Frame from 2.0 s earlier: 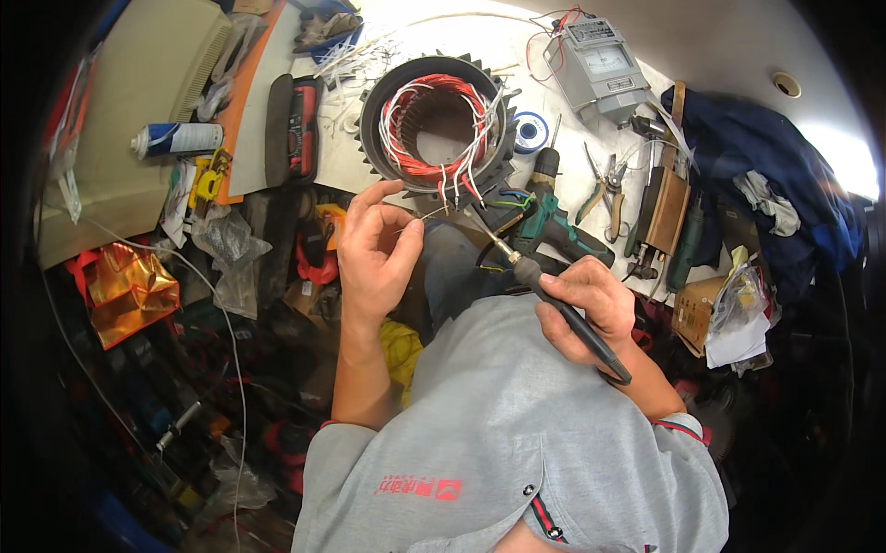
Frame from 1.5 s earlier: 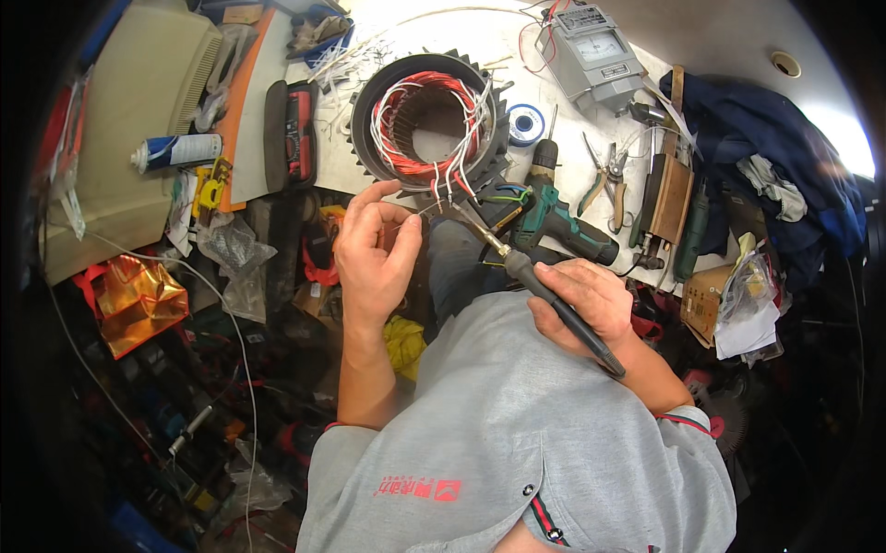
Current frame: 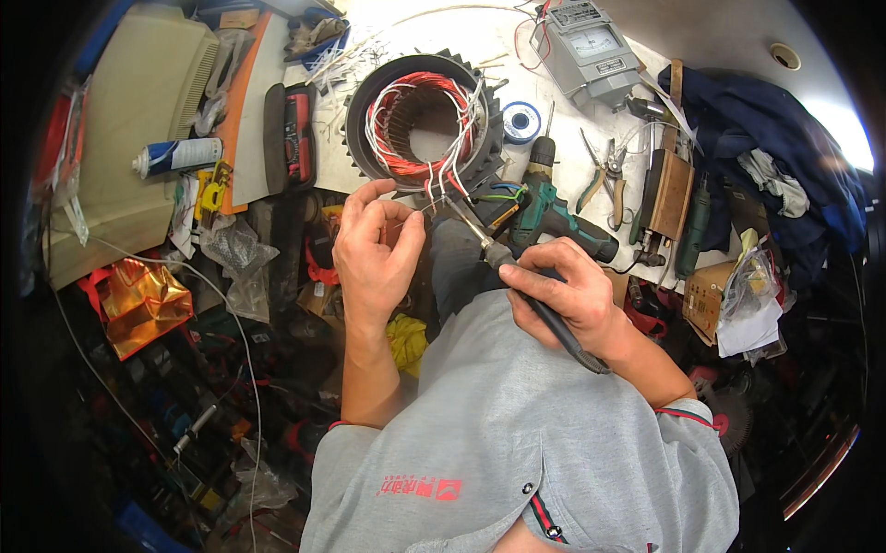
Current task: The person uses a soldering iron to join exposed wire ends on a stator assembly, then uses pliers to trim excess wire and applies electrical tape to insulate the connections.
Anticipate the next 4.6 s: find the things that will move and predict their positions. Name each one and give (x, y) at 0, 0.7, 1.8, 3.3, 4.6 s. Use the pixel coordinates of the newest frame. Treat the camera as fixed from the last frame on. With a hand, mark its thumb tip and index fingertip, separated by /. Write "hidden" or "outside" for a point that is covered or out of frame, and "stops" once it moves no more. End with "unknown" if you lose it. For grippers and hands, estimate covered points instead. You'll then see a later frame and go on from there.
short piece of solder wire: (429, 206) (428, 207) (426, 206) (410, 208) (416, 210)
left hand: (414, 218)/(405, 214) (414, 218)/(405, 214) (414, 216)/(405, 213) (390, 224)/(389, 220) (400, 222)/(393, 218)

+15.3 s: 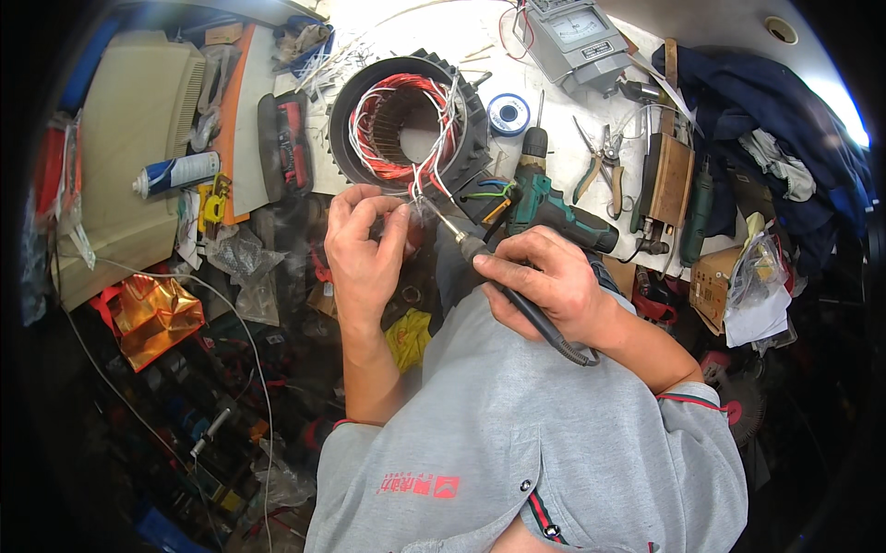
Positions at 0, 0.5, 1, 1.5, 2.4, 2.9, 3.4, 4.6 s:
black-handled soldering iron: (480, 254) (481, 254) (482, 254) (482, 256) (483, 260) (512, 273) (500, 304) (507, 275)
short piece of solder wire: (410, 203) (412, 203) (412, 203) (414, 203) (409, 206) (382, 254) (394, 233) (403, 223)
left hand: (401, 212)/(392, 202) (402, 212)/(394, 201) (402, 211)/(394, 201) (403, 213)/(394, 203) (398, 217)/(389, 208) (375, 268)/(371, 260) (385, 253)/(382, 244) (389, 239)/(388, 233)

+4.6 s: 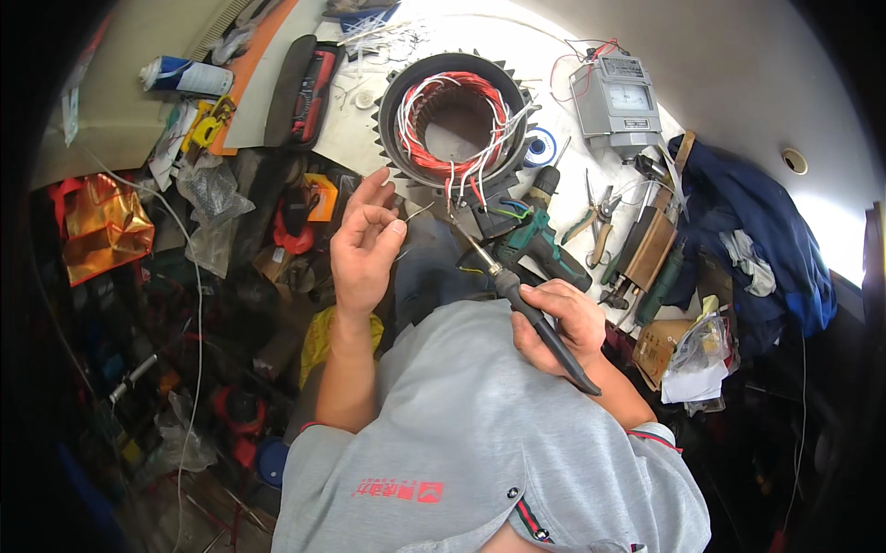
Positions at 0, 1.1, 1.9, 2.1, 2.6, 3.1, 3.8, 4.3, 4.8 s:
black-handled soldering iron: (514, 292) (495, 278) (493, 277) (493, 277) (493, 276) hidden hidden (493, 275) (492, 275)
right hand: (517, 312)/(525, 288) (496, 303)/(502, 281) stops

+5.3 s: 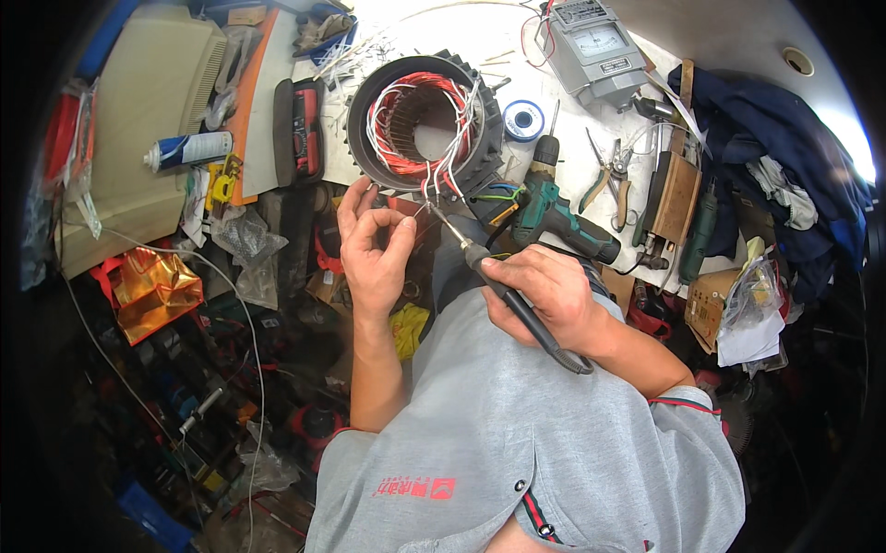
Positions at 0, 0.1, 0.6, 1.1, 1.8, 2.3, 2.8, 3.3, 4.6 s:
short piece of solder wire: (419, 212) (420, 211) (418, 211) (418, 211) (418, 210) (418, 212) (418, 212) (418, 212) (402, 201)
left hand: (407, 222)/(403, 221) (408, 222)/(404, 220) (407, 220)/(402, 219) (407, 221)/(403, 220) (409, 221)/(401, 220) (411, 223)/(404, 219) (411, 223)/(403, 220) (410, 223)/(404, 219) (386, 216)/(384, 213)

